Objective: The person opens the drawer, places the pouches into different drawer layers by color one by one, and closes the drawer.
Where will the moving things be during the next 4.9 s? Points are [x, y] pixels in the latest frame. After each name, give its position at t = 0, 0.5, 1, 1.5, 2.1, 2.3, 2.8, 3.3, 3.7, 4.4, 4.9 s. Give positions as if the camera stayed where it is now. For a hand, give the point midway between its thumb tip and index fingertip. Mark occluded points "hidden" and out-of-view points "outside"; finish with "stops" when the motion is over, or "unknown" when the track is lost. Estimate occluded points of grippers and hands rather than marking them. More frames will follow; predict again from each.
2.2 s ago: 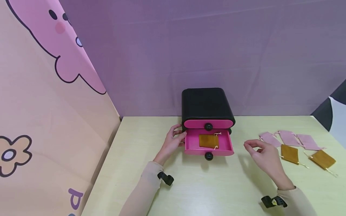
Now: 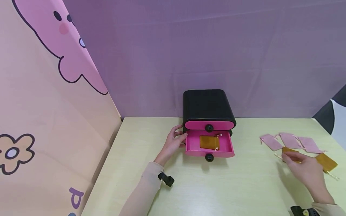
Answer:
mustard yellow drawstring pouch: [291, 154] [291, 154] [291, 154] [291, 155] [291, 155] [289, 155] [287, 151] [285, 148] [282, 147] [277, 145] [273, 144]
right hand: [287, 152] [290, 155] [288, 158] [290, 158] [290, 160] [292, 160] [294, 154] [292, 152] [290, 151] [285, 150] [281, 149]

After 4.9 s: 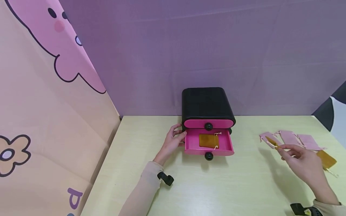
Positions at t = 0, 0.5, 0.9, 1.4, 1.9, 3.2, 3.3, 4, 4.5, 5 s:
mustard yellow drawstring pouch: [272, 142] [267, 143] [262, 141] [256, 141] [251, 140] [238, 139] [236, 139] [227, 138] [220, 137] [214, 138]
right hand: [281, 147] [276, 148] [271, 147] [266, 146] [261, 146] [249, 145] [247, 145] [239, 144] [232, 143] [226, 143]

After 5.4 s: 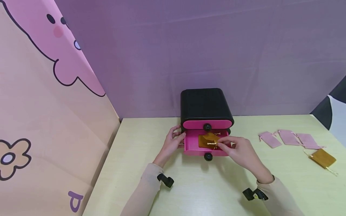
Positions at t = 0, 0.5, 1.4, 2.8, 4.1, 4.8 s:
right hand: [222, 143] [222, 143] [236, 141] [266, 144] [289, 147] [300, 148]

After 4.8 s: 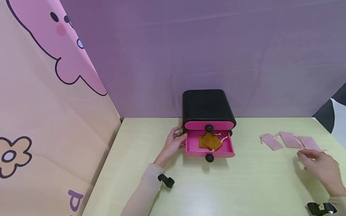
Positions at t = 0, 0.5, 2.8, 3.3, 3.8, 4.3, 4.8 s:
mustard yellow drawstring pouch: hidden hidden hidden hidden [308, 158] [298, 156] [288, 155]
right hand: [302, 150] [313, 151] unknown

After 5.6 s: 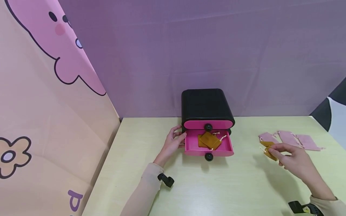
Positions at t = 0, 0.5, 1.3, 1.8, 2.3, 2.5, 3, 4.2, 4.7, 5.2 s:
mustard yellow drawstring pouch: [270, 151] [264, 151] [257, 150] [248, 149] [238, 147] [234, 147] [223, 143] [210, 139] stops
right hand: [273, 149] [267, 150] [260, 149] [252, 147] [242, 146] [238, 146] [228, 143] [217, 139] [221, 137] [223, 142]

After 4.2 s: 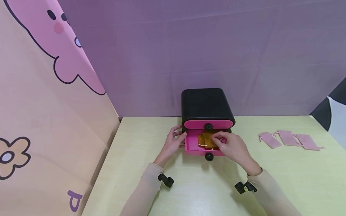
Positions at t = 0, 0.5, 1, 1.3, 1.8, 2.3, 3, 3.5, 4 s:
right hand: [218, 138] [221, 137] [224, 142] [220, 148] [215, 155] [214, 156] [214, 153] stops

